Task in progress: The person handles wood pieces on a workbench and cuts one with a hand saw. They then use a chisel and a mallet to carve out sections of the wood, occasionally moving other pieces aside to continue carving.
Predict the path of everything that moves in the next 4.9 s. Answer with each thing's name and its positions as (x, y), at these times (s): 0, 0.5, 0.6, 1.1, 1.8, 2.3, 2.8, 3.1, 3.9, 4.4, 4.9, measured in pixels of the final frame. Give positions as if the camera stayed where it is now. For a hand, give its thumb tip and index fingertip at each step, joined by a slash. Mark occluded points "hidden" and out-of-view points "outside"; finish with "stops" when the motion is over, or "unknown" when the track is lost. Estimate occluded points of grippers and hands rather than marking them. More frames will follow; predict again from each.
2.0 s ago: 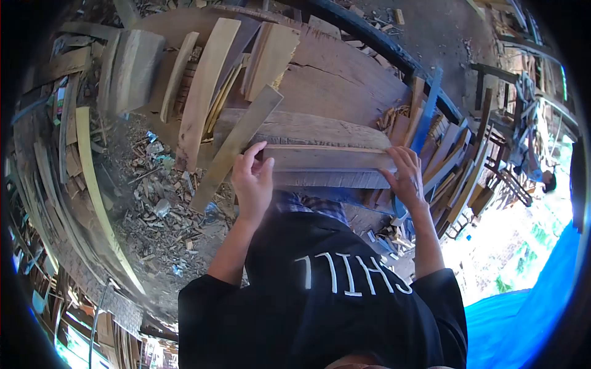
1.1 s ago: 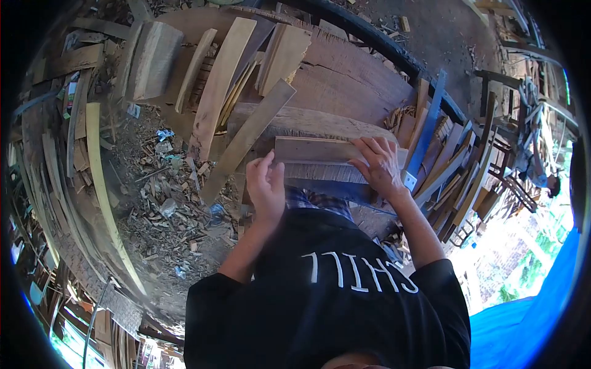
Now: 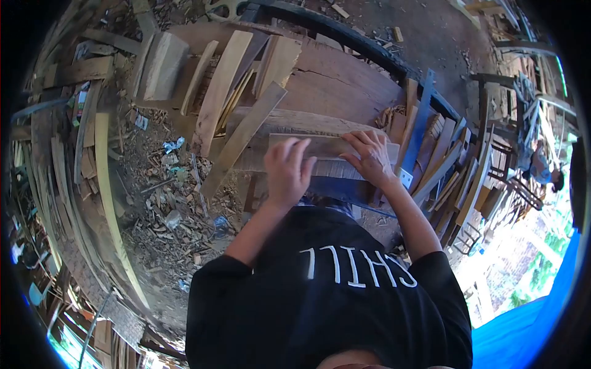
hand saw: (418, 129) (418, 129) (418, 129) (418, 129) (411, 142) (408, 160) (391, 157) (391, 157) (392, 147) (387, 151) (389, 151)
wide reddish-brown wood plank: (332, 148) (344, 148) (346, 147) (342, 150) (347, 148) (350, 148) (349, 149) (348, 149) (352, 148) (351, 153) (355, 151)
left hand: (315, 161)/(306, 139) (343, 159)/(343, 137) (343, 159)/(341, 137) (379, 131)/(373, 127) (382, 129)/(371, 129) (386, 131)/(373, 129) (390, 140)/(373, 135) stops
right hand: (344, 156)/(346, 135) (364, 160)/(369, 139) (377, 160)/(381, 140) (381, 159)/(380, 141) (398, 191)/(417, 182) (407, 206)/(411, 200) (387, 220)/(392, 213) (389, 216)/(393, 211) (394, 201)/(392, 198) (383, 211)/(388, 205) (389, 214)/(388, 209)

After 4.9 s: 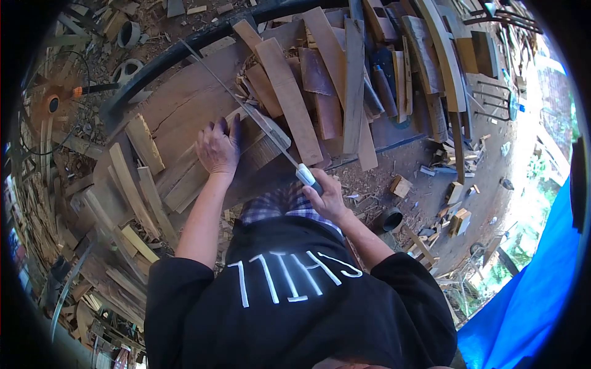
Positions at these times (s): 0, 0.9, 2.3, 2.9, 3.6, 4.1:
hand saw: (259, 120) (265, 127) (281, 141) (277, 144) (265, 126) (266, 127)
right hand: (303, 188)/(307, 178) (307, 195)/(310, 183) (332, 207)/(327, 201) (324, 213)/(323, 204) (299, 187)/(303, 182) (298, 192)/(305, 184)

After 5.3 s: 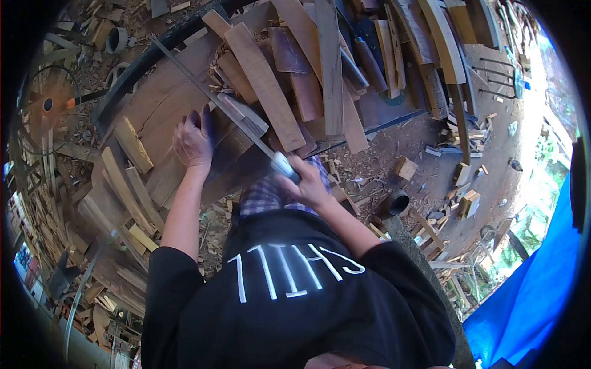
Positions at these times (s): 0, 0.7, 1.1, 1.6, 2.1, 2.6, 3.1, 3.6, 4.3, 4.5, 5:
hand saw: (235, 117) (263, 148) (260, 147) (265, 149) (252, 136) (293, 154) (339, 100) (340, 54) (318, 39) (290, 51) (229, 78)
wide reddish-brown wood plank: (189, 157) (189, 156) (189, 155) (189, 156) (189, 158) (193, 156) (191, 155) (191, 155) (191, 155) (193, 158) (205, 136)
left hand: (207, 108)/(199, 119) (207, 107)/(198, 119) (207, 108)/(198, 119) (207, 108)/(198, 120) (208, 108)/(198, 121) (207, 108)/(198, 126) (221, 178)/(217, 176) outside (211, 206)/(196, 200) (185, 188)/(162, 183) (195, 162)/(177, 155)
right hand: (278, 181)/(285, 168) (307, 210)/(314, 195) (308, 213)/(315, 196) (312, 214)/(317, 200) (297, 204)/(302, 190) (342, 226)/(344, 215) (371, 192)/(367, 186) (375, 141)/(366, 138) (368, 119)/(364, 130) (352, 117)/(347, 132) (298, 134)/(303, 150)

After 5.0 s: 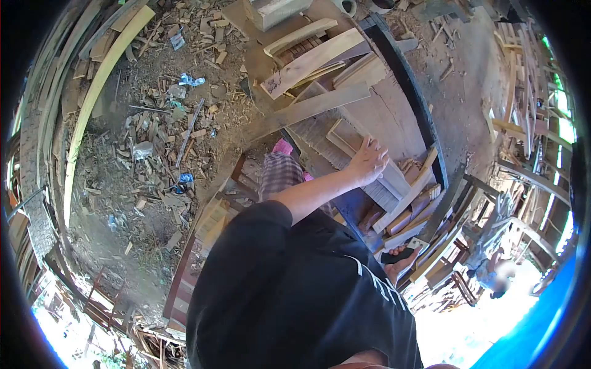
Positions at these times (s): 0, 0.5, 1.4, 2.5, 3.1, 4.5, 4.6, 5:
hand saw: (440, 212) (432, 204) (429, 206) (435, 209) (427, 213) (430, 204) (435, 204) (430, 208)
wide reddish-brown wood plank: (368, 159) (366, 162) (364, 163) (416, 192) (410, 190) (288, 114) (288, 112) (304, 100)
narrow olive-brown wood slat: (309, 109) (309, 109) (309, 109) (309, 109) (309, 109) hidden hidden (324, 142)
left hand: (378, 174)/(382, 157) (379, 175)/(383, 157) (378, 176)/(385, 157) (400, 169)/(403, 149) (428, 199)/(435, 186) (356, 107)/(344, 80) (356, 106)/(344, 80) (386, 125)/(378, 101)
right hand: (422, 247)/(406, 248) (415, 243)/(398, 244) (408, 246)/(397, 245) (407, 243)/(401, 245) (402, 247)/(397, 249) (400, 243)/(398, 244) (398, 244)/(398, 244) (392, 247)/(394, 244)

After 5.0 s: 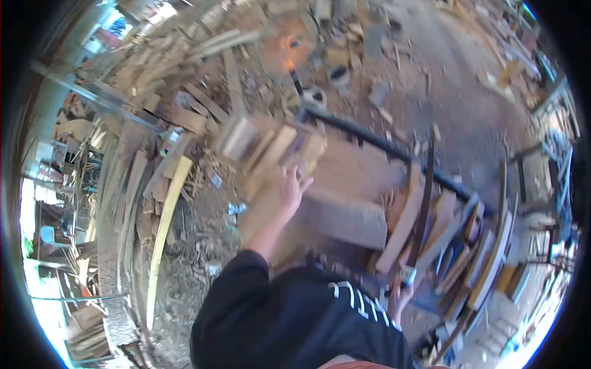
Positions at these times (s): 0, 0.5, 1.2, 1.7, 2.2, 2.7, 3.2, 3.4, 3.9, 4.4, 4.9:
hand saw: (423, 221) (405, 232) (387, 235) (382, 232) (379, 225) (385, 229) (386, 216) (388, 224) (379, 245) (385, 229) (382, 238)
narrow olive-brown wood slat: (280, 214) (357, 221) (352, 222) (346, 220) (347, 221) (345, 218) (334, 217) (339, 222) (351, 230) (354, 225) (363, 233)
left hand: (312, 181)/(297, 169) (395, 231)/(392, 207) (378, 200)/(366, 203) (373, 201)/(364, 204) (369, 202)/(363, 205) (374, 200)/(364, 202) (368, 224)/(374, 212) (366, 226)/(369, 217) (367, 226)/(366, 216) (361, 221)/(368, 214) (380, 213)/(372, 206)
right hand: (397, 279)/(400, 275) (395, 281)/(395, 282) (379, 273)/(386, 272) (373, 278)/(383, 275) (372, 274)/(381, 270) (379, 270)/(383, 272) (377, 265)/(382, 269) (376, 269)/(381, 274) (371, 278)/(375, 281) (374, 264)/(379, 267) (372, 274)/(377, 278)

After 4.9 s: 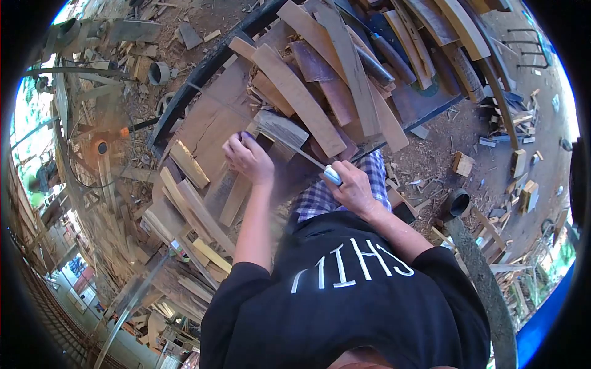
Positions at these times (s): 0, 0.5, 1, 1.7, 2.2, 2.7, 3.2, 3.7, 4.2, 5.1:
hand saw: (282, 142) (275, 148) (276, 148) (285, 151) (284, 150) (284, 151) (282, 149) (274, 143) (276, 144) (294, 113)
left hand: (248, 131)/(241, 133) (247, 128)/(240, 134) (240, 132)/(239, 135) (242, 131)/(241, 133) (245, 129)/(240, 131) (244, 128)/(239, 132) (251, 125)/(240, 132) (245, 129)/(238, 134) (251, 127)/(240, 133) (269, 147)/(247, 140)
right hand: (324, 178)/(335, 174) (334, 192)/(337, 177) (337, 194)/(339, 181) (341, 193)/(346, 183) (341, 192)/(346, 183) (343, 194)/(348, 184) (340, 191)/(344, 181) (330, 184)/(335, 175) (332, 182)/(337, 175) (338, 164)/(344, 157)

